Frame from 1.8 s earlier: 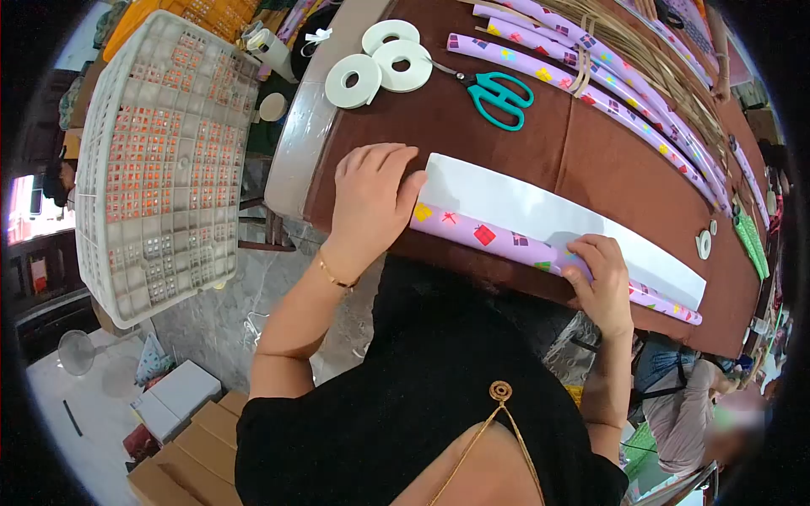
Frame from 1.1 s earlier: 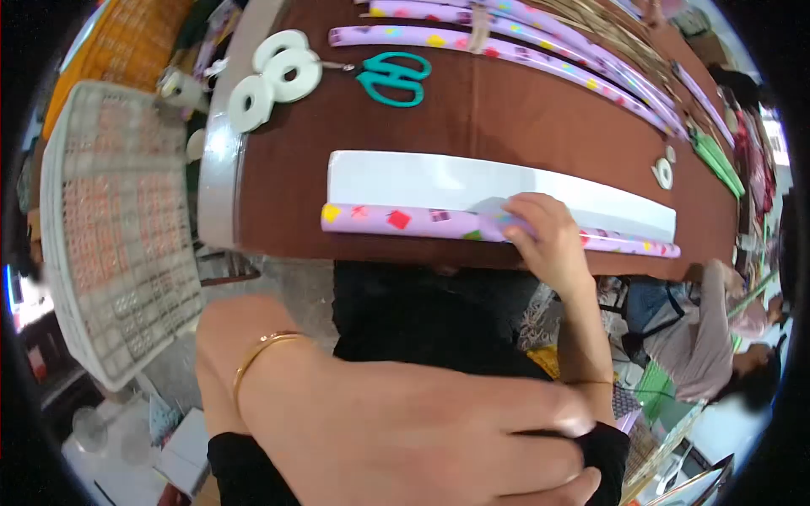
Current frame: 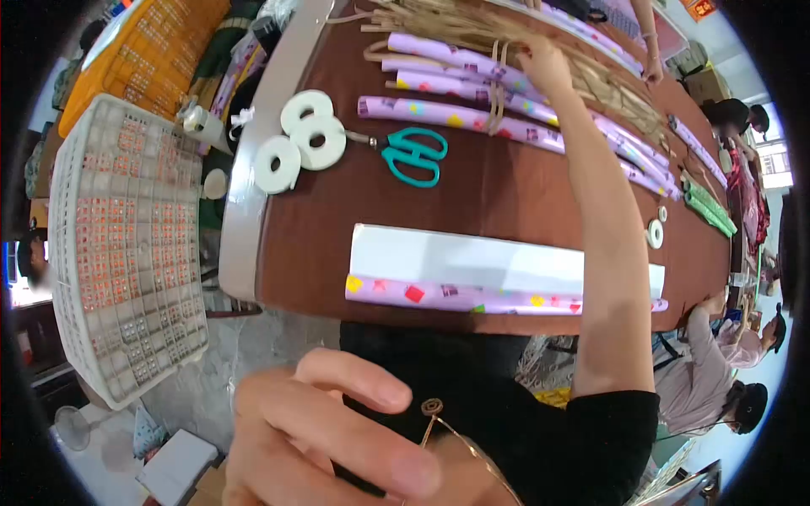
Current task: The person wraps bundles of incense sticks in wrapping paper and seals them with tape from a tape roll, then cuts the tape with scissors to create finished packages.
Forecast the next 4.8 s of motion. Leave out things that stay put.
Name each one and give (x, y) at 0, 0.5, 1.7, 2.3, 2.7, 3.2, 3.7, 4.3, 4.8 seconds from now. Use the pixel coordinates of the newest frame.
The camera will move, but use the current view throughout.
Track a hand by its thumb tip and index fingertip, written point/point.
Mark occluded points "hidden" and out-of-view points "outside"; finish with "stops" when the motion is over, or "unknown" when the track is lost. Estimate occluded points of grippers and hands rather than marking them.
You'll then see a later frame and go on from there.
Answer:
partly rolled purple wrapping paper sheet with white back: (500, 278) (500, 278) (520, 280) (498, 263) stops
long thin brown strip: hidden (500, 74) hidden (529, 346) (491, 336) (460, 313) (406, 294) (398, 240) (392, 237)
left hand: outside (404, 313)/(415, 289) (482, 318)/(504, 307) (507, 373)/(536, 331) (493, 342)/(496, 343) (445, 319)/(447, 299) (374, 288)/(374, 276) (347, 234)/(338, 195) (348, 236)/(337, 194)
right hand: (519, 52)/(515, 37) (512, 58)/(504, 55) unknown

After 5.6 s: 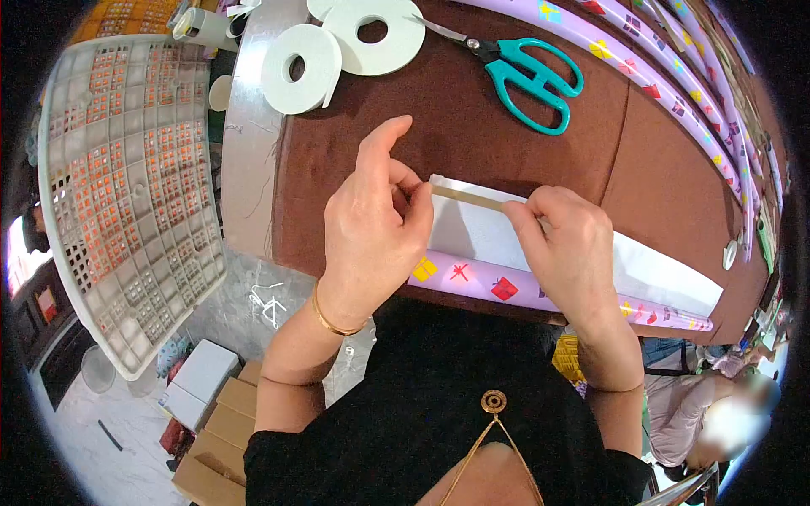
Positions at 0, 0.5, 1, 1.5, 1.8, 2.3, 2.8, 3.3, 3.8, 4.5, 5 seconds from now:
partly rolled purple wrapping paper sheet with white back: (509, 250) (509, 250) (617, 286) (643, 286) (575, 283) (597, 277) (592, 275) (591, 272) (594, 272) (604, 274) (602, 273)
long thin brown strip: (491, 204) (487, 200) (483, 201) (498, 204) (565, 224) (615, 249) (610, 244) (606, 242) (609, 243) (625, 248) (624, 246)
left hand: (420, 189)/(407, 119) (416, 186)/(410, 119) (489, 268)/(504, 217) (485, 260)/(490, 213) (487, 264)/(500, 219) (497, 265)/(502, 220) (499, 267)/(505, 225) (563, 304)/(575, 250) (574, 306)/(585, 245) (576, 300)/(582, 240) (589, 310)/(607, 257)
right hand: (512, 206)/(531, 216) (511, 204)/(532, 214) (512, 205)/(533, 212) (536, 233)/(534, 222) (595, 233)/(600, 229) (652, 258)/(654, 266) (652, 262)/(652, 270) (654, 264)/(655, 274) (650, 259)/(651, 272) (658, 259)/(659, 265) (657, 258)/(658, 263)

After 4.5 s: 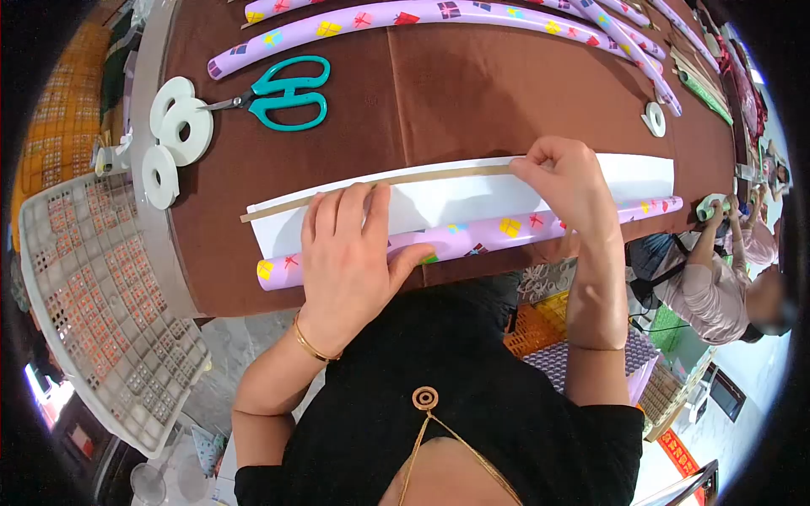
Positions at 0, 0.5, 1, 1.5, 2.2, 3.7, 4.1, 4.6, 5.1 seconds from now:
partly rolled purple wrapping paper sheet with white back: (468, 210) (471, 210) (478, 210) (483, 212) (474, 220) (494, 217) (490, 217) (445, 219) (528, 210)
long thin brown strip: (456, 172) (458, 171) (466, 169) (473, 170) (465, 181) (485, 177) (482, 177) (460, 179) (497, 172)
left hand: (423, 248)/(380, 190) (452, 252)/(427, 191) (473, 250)/(452, 185) (479, 257)/(463, 191) (478, 268)/(461, 199) (491, 268)/(484, 197) (473, 271)/(478, 198) (521, 271)/(528, 194) (533, 261)/(534, 187)
right hand: (518, 161)/(531, 167) (518, 161)/(531, 167) (518, 162)/(531, 168) (515, 167)/(529, 171) (517, 171)/(530, 176) (555, 163)/(565, 166) (551, 163)/(565, 167) (545, 163)/(556, 166) (603, 172)/(607, 178)

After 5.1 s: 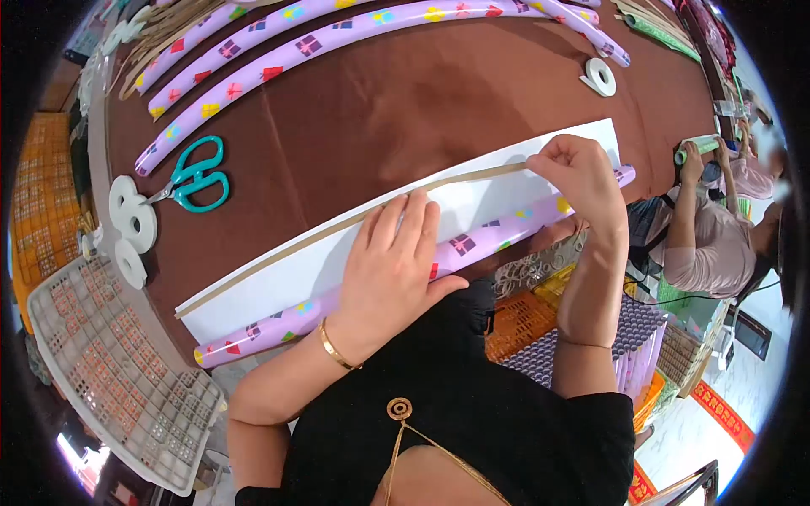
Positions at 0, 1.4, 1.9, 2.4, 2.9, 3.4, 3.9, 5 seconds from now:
partly rolled purple wrapping paper sheet with white back: (443, 228) (480, 207) (396, 254) (490, 214) (493, 209) (493, 205) (490, 207) (385, 286)
long thin brown strip: (399, 197) (437, 183) (427, 200) (437, 193) (452, 185) (458, 182) (457, 185) (399, 221)
left hand: (455, 283)/(433, 207) (480, 283)/(478, 206) (497, 284)/(482, 210) (509, 262)/(486, 192) (511, 257)/(481, 191) (506, 261)/(483, 191) (500, 263)/(481, 193) (503, 273)/(503, 218)
right hand: (532, 160)/(540, 166) (521, 151)/(535, 152) (500, 167)/(516, 169) (548, 159)/(555, 159) (582, 148)/(588, 151) (580, 146)/(587, 147) (587, 140)/(594, 142) (612, 149)/(618, 145)

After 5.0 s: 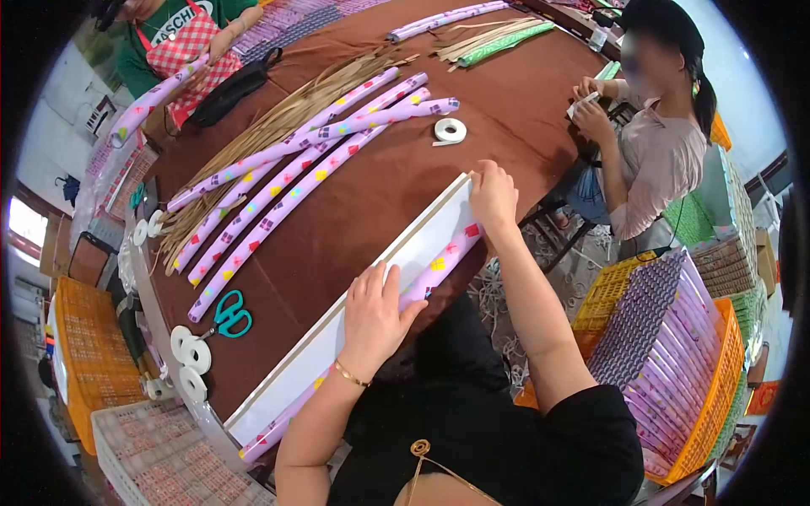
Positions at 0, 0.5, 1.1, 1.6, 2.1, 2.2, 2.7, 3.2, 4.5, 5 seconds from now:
partly rolled purple wrapping paper sheet with white back: (339, 335) (393, 294) (398, 284) (404, 277) (371, 305) (371, 304) (380, 294) (395, 296) (270, 356) (278, 311)
long thin brown strip: (344, 301) (387, 258) (378, 264) (381, 263) (366, 264) (369, 261) (387, 239) (417, 194) (263, 329) (258, 333)
left hand: (420, 302)/(393, 268) (404, 274)/(381, 238) (392, 283)/(372, 250) (389, 283)/(369, 250) (378, 272)/(360, 244) (381, 266)/(366, 239) (430, 156)/(429, 162) (428, 251)/(411, 199) (324, 357)/(296, 327) (536, 471)/(544, 447)
right hand: (474, 173)/(482, 166) (479, 178)/(487, 172) (473, 177)/(481, 179) (471, 172)/(478, 180) (462, 171)/(474, 156) (460, 172)/(472, 155) (463, 169)/(474, 155) (456, 167)/(465, 155) (401, 146)/(405, 124) (343, 220)/(328, 213)

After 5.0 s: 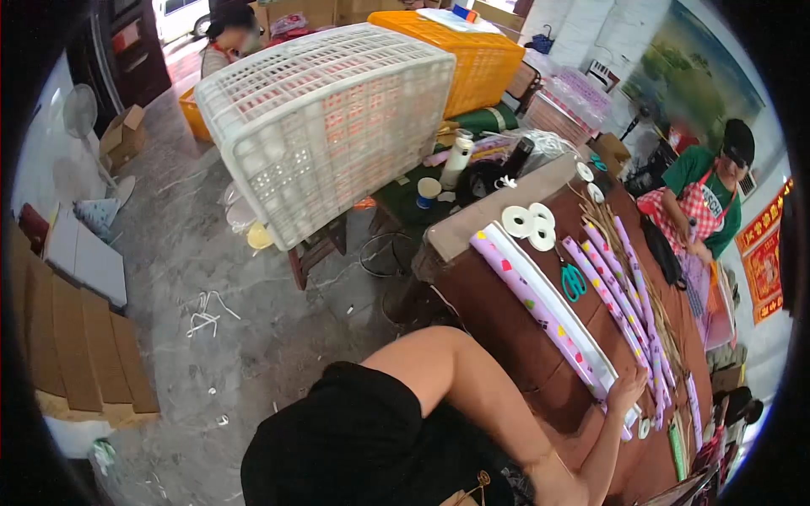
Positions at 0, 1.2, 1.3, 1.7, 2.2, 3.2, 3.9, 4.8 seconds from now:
partly rolled purple wrapping paper sheet with white back: (557, 316) (606, 376) (599, 368) (588, 377) (581, 372) stops
long thin brown strip: (570, 309) (635, 371) (635, 371) (635, 371) (606, 354) (615, 367) stops
left hand: outside (576, 390)/(601, 378) (574, 384)/(597, 374) (569, 384)/(588, 378) (572, 388)/(588, 372) (620, 381)/(608, 384) (612, 385)/(604, 386) (606, 373)/(595, 373)
right hand: (627, 375)/(633, 366) (597, 409)/(614, 398) (594, 408)/(612, 395) (590, 415)/(605, 402) (619, 400)/(623, 392) (619, 402)/(621, 401) stops

